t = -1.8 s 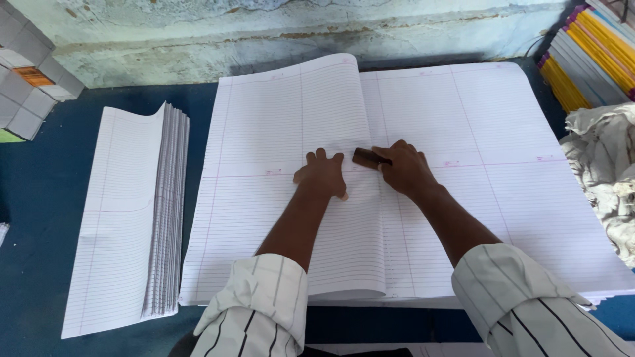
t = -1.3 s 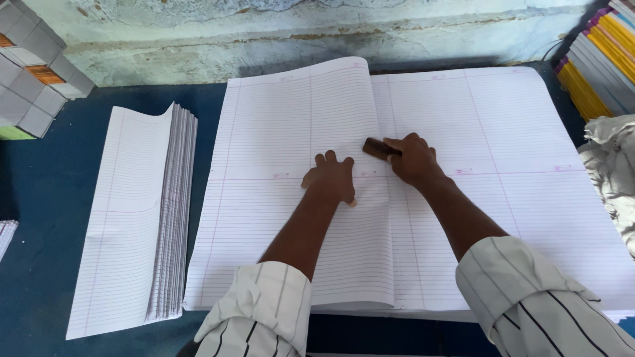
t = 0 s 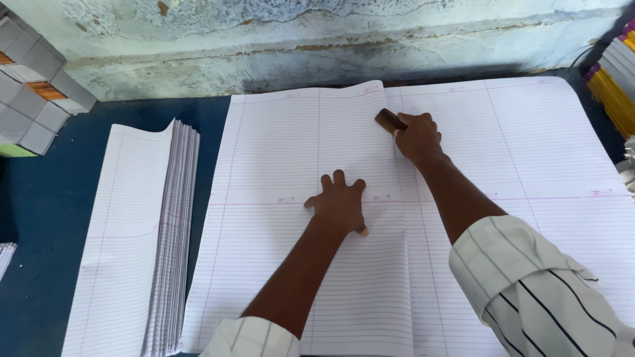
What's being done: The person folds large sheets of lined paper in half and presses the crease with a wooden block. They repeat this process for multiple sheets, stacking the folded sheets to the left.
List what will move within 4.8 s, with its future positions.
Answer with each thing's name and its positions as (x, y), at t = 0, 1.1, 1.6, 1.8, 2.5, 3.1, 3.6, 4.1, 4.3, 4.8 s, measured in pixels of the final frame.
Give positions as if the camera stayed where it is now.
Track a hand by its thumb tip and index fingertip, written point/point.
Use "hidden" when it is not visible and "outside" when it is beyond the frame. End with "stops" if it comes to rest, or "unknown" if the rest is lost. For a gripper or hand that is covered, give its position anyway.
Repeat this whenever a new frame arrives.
brown wooden block: (393, 123) (384, 96) (384, 95) (386, 100) (394, 123) (396, 141) (397, 158) (396, 178) (395, 183) (397, 197)
right hand: (396, 133)/(399, 116) (386, 105)/(392, 89) (386, 103)/(393, 87) (387, 108)/(393, 91) (397, 133)/(399, 117) (400, 152)/(402, 134) (401, 168)/(402, 147) (403, 187)/(401, 166) (402, 194)/(400, 171) (405, 207)/(400, 183)

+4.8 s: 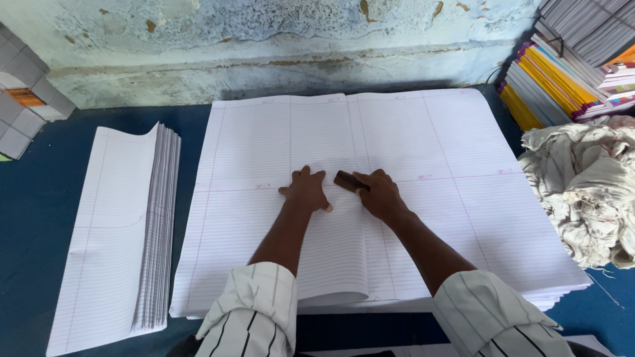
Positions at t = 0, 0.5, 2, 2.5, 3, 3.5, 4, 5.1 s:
brown wooden block: (352, 183) (354, 195) (360, 258) (364, 279) (367, 280) (421, 211) (438, 202) (440, 206)
left hand: (330, 213)/(322, 174) (330, 211)/(320, 172) (329, 211)/(318, 172) (329, 211)/(318, 172) (330, 211)/(319, 172) (329, 210)/(317, 173) (329, 209)/(313, 175) (231, 214)/(220, 201)
right hand: (359, 191)/(354, 172) (362, 201)/(355, 183) (372, 265)/(356, 246) (376, 283)/(357, 267) (379, 282)/(363, 271) (429, 215)/(424, 195) (450, 210)/(444, 196) (364, 194)/(372, 183)

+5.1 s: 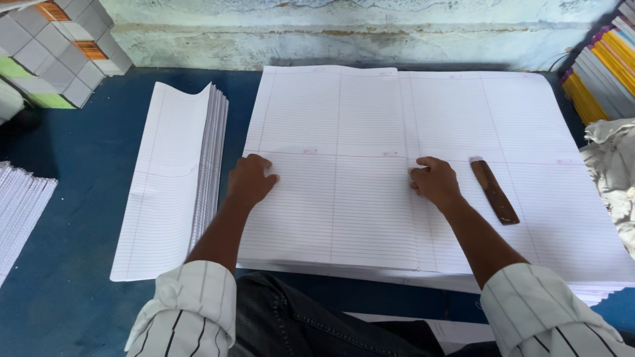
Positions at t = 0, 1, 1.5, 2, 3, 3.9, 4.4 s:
large folded sheet of lined paper: (331, 156) (339, 157) (365, 156) (381, 157) (358, 155) (345, 155) (340, 154)
left hand: (277, 179)/(267, 166) (267, 180)/(247, 169) (279, 175)/(272, 167) (293, 173)/(288, 166) (293, 171)/(289, 165) (295, 170)/(290, 164) (302, 169)/(292, 173)
right hand: (411, 172)/(419, 163) (412, 165)/(416, 168) (442, 160)/(445, 160) (450, 148)/(451, 152) (403, 166)/(393, 152) (379, 164)/(390, 144) (361, 172)/(368, 148)

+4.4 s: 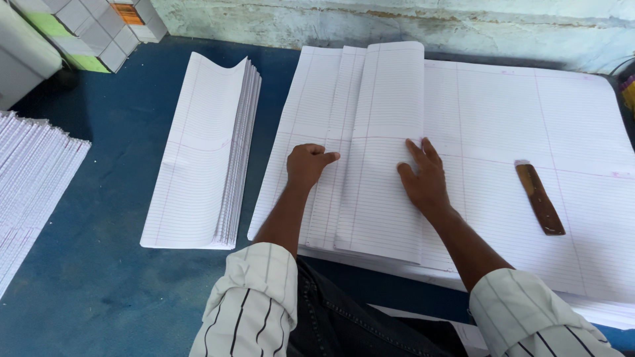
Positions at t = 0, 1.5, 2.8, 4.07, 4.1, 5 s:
large folded sheet of lined paper: (379, 145) (370, 144) stops
left hand: (338, 157)/(326, 160) (333, 166)/(325, 154) (326, 163)/(323, 153) (319, 153)/(317, 158) (319, 153)/(317, 158) (330, 158)/(333, 141)
right hand: (401, 166)/(410, 142) (394, 158)/(403, 138) (384, 164)/(397, 140) (381, 167)/(396, 142) stops

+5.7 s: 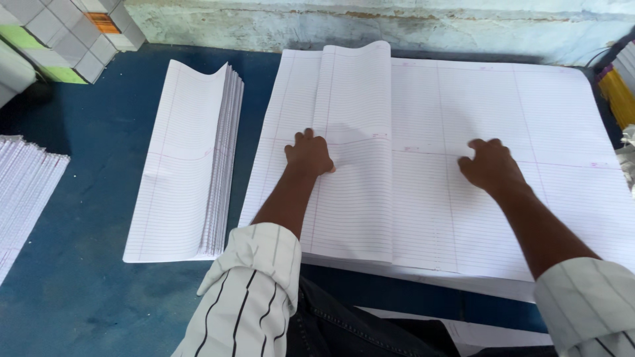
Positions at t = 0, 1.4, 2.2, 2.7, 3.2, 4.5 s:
brown wooden block: hidden (388, 144) (382, 160) (382, 147) (381, 131) (377, 99)
left hand: (331, 171)/(319, 153) (338, 185)/(339, 139) (335, 187)/(335, 141) stops
right hand: (462, 161)/(475, 147) (403, 154)/(392, 134) (393, 168)/(385, 151) (392, 157)/(384, 138) (391, 142)/(386, 123) (386, 113)/(383, 96)

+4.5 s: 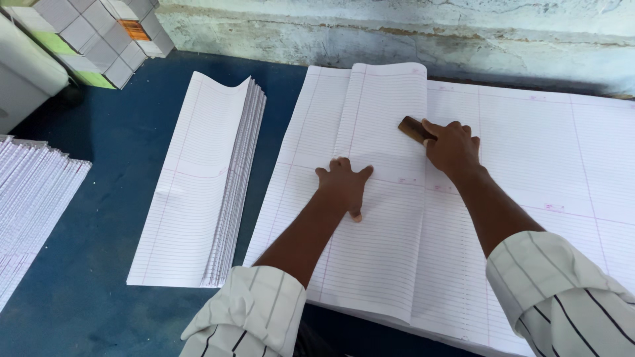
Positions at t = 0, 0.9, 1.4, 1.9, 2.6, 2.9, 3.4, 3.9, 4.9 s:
brown wooden block: (419, 132) (421, 108) (424, 96) (426, 88) (424, 94) (422, 103) (418, 119) (415, 134) (415, 161)
right hand: (426, 144)/(425, 124) (428, 118)/(427, 100) (428, 108)/(431, 87) (429, 99)/(435, 80) (427, 105)/(434, 86) (425, 114)/(429, 95) (424, 129)/(423, 110) (423, 145)/(419, 126) (426, 173)/(421, 153)

